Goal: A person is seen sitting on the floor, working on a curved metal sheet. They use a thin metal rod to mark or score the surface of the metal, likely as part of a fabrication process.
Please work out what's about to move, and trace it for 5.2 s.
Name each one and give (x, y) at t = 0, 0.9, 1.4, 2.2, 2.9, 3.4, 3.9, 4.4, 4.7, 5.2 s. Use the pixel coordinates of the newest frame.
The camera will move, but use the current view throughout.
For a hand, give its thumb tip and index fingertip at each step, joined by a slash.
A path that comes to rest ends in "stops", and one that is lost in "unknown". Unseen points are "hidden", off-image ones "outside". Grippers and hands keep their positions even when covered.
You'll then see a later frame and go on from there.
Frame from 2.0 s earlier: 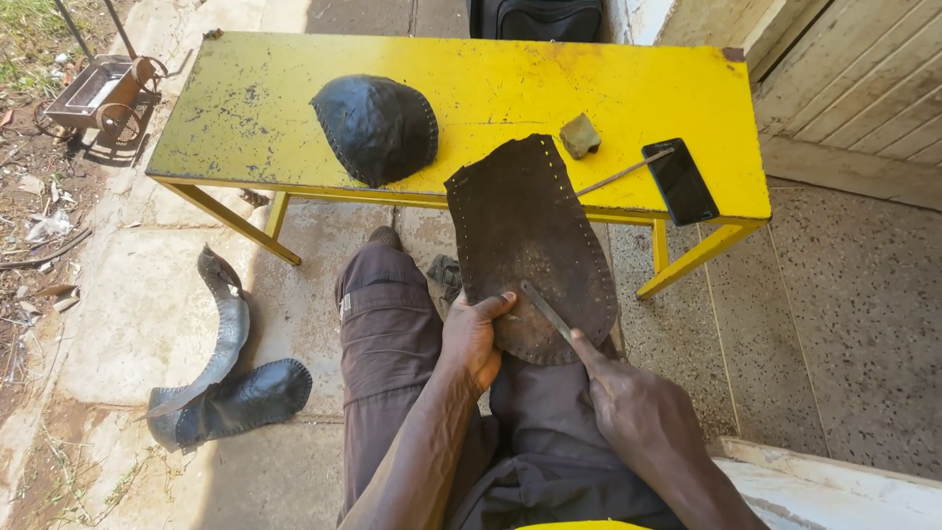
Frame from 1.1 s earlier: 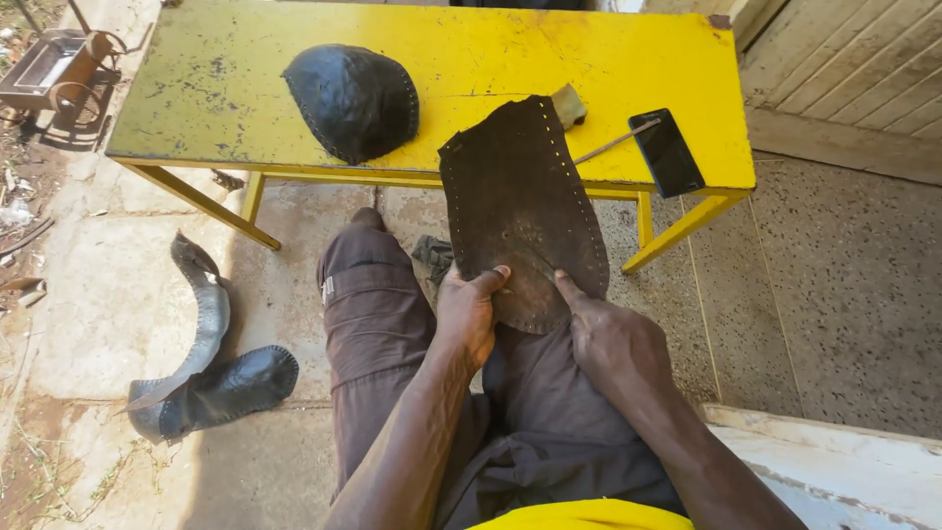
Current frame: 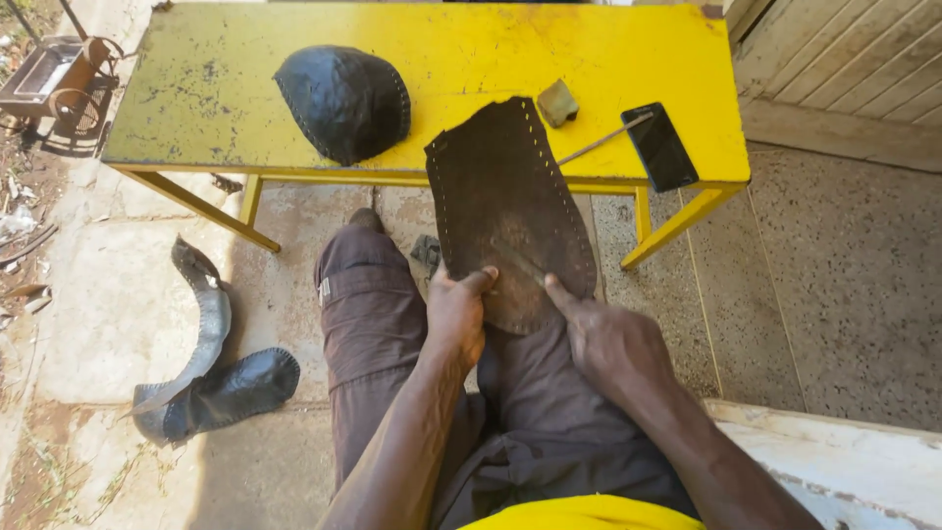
thin flat metal hacksaw blade: (536, 274) (529, 267) (532, 283) (542, 304) (534, 275) (544, 295) (519, 265) (540, 300) (528, 288) (518, 276)
right hand: (583, 312)/(554, 280) (578, 308)/(557, 274) (587, 329)/(555, 293) (593, 355)/(567, 314) (580, 314)/(548, 284) (596, 342)/(561, 305) (567, 295)/(539, 273) (589, 356)/(567, 310) (575, 328)/(554, 293) (569, 321)/(541, 289)

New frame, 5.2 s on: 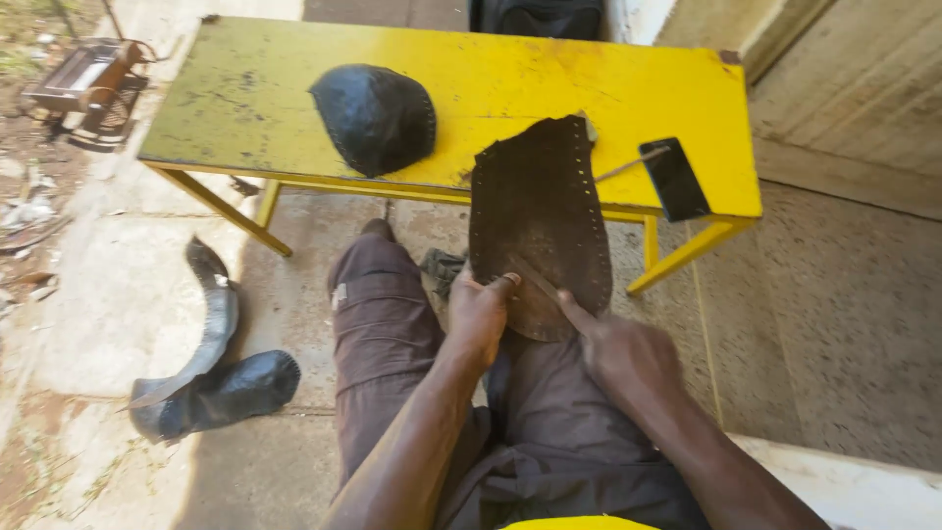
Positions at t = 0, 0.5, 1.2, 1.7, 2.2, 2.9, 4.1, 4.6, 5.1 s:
brown curved sheet with perforated edges: (539, 227) (530, 225) (533, 231) (533, 225) (529, 222) (518, 213) (487, 80) (475, 190) (505, 210)
thin flat metal hacksaw blade: (543, 283) (546, 283) (555, 305) (536, 273) (551, 305) (619, 308) (578, 347) (592, 351) (628, 301)
left hand: (519, 273)/(506, 252) (510, 275)/(499, 258) (505, 283)/(503, 262) (510, 281)/(505, 260) (507, 278)/(503, 259) (504, 268)/(494, 249) (466, 137)/(444, 106) (469, 254)/(468, 247) (470, 260)/(476, 254)
right hand: (592, 331)/(565, 297) (599, 328)/(568, 297) (597, 347)/(580, 316) (579, 319)/(558, 282) (598, 357)/(572, 315) (642, 366)/(647, 323) (600, 405)/(606, 378) (600, 401)/(610, 380) (631, 400)/(627, 377)

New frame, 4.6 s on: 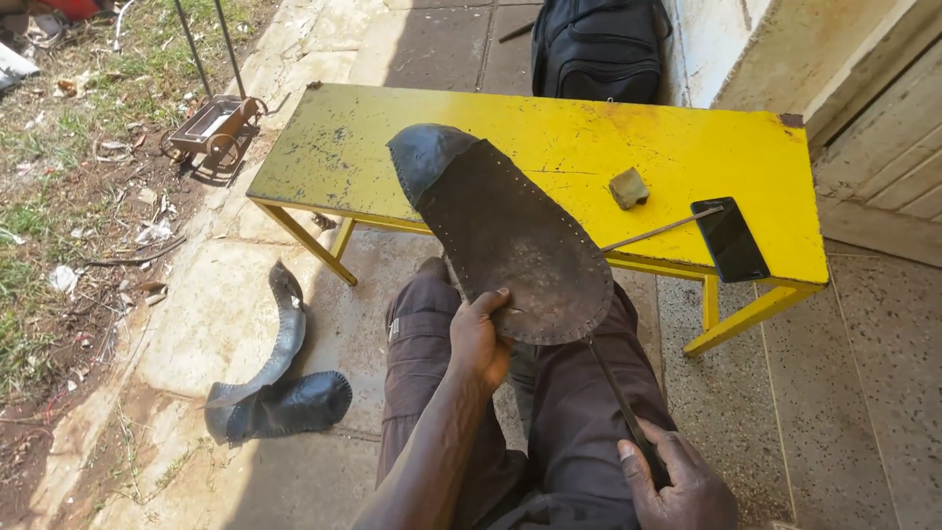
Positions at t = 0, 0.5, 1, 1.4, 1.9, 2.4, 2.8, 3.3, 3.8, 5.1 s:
brown curved sheet with perforated edges: (508, 240) (533, 259) (571, 276) (675, 262) (788, 267) (700, 297) (626, 324) (621, 324) (618, 327) (631, 302)
thin flat metal hacksaw blade: (620, 400) (652, 350) (695, 282) (820, 342) outside (923, 366) (817, 351) (809, 346) (790, 331) (843, 406)
left hand: (500, 298)/(499, 292) (500, 303)/(506, 298) (503, 293)/(532, 286) (503, 306)/(491, 270) (624, 441)/(622, 415) (576, 404)/(586, 383) outside/(668, 433) (632, 454)/(636, 367) (617, 429)/(612, 387) (508, 313)/(512, 301)
right hand: (627, 453)/(639, 431) (656, 451)/(654, 429) (654, 336)/(657, 332) (756, 335)/(768, 339) (909, 342)/(932, 353) (811, 367)/(824, 375) (721, 381)/(728, 378) (717, 382)/(723, 378) (712, 375)/(716, 373) (846, 275)/(846, 280)

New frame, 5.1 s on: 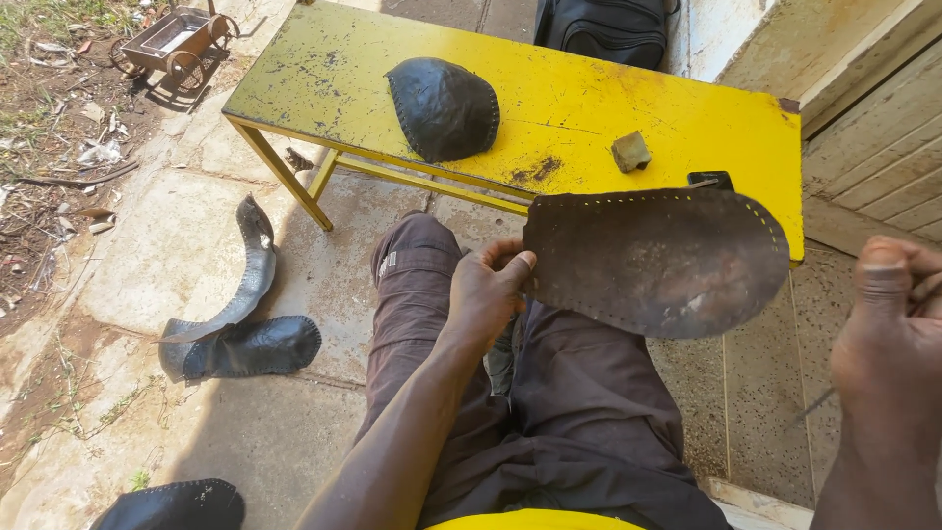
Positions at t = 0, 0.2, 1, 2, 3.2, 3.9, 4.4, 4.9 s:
brown curved sheet with perforated edges: (655, 261) (642, 254) (645, 226) (639, 212) (638, 211) (654, 208) (637, 216) (663, 231)
thin flat metal hacksaw blade: (854, 371) (817, 307) (593, 307) (624, 287) (610, 281) (577, 284) (758, 250) (839, 189)
left hand: (529, 260)/(531, 250) (535, 273)/(530, 263) (532, 270)/(529, 260) (528, 269)/(521, 257) (530, 272)/(525, 262) (539, 276)/(532, 265) (535, 276)/(525, 265) (565, 306)/(557, 308)
right hand: (883, 246)/(874, 254) (803, 299)/(737, 301) (615, 398)/(610, 366) (640, 382)/(637, 357) (638, 374)/(637, 339) (613, 363)/(617, 344) (717, 325)/(723, 321) (762, 241)/(777, 215)

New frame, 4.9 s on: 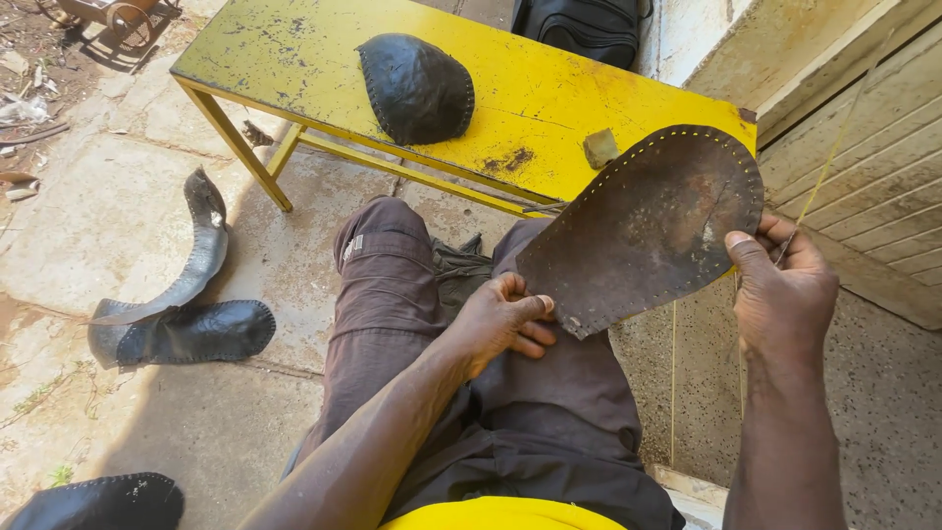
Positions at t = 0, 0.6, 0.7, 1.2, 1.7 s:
brown curved sheet with perforated edges: (645, 230) (606, 304) (597, 307) (592, 288) (623, 282)
thin flat metal hacksaw blade: (812, 196) (675, 164) (763, 151) (728, 273) (707, 376)
left hand: (546, 302)/(537, 303) (548, 246)/(541, 221) (546, 252)/(540, 233) (528, 273)/(519, 251) (543, 244)/(528, 217)
right hand: (739, 244)/(753, 219) (658, 196)/(659, 183) (729, 173)/(705, 156) (644, 259)/(655, 254) (623, 301)/(618, 286)

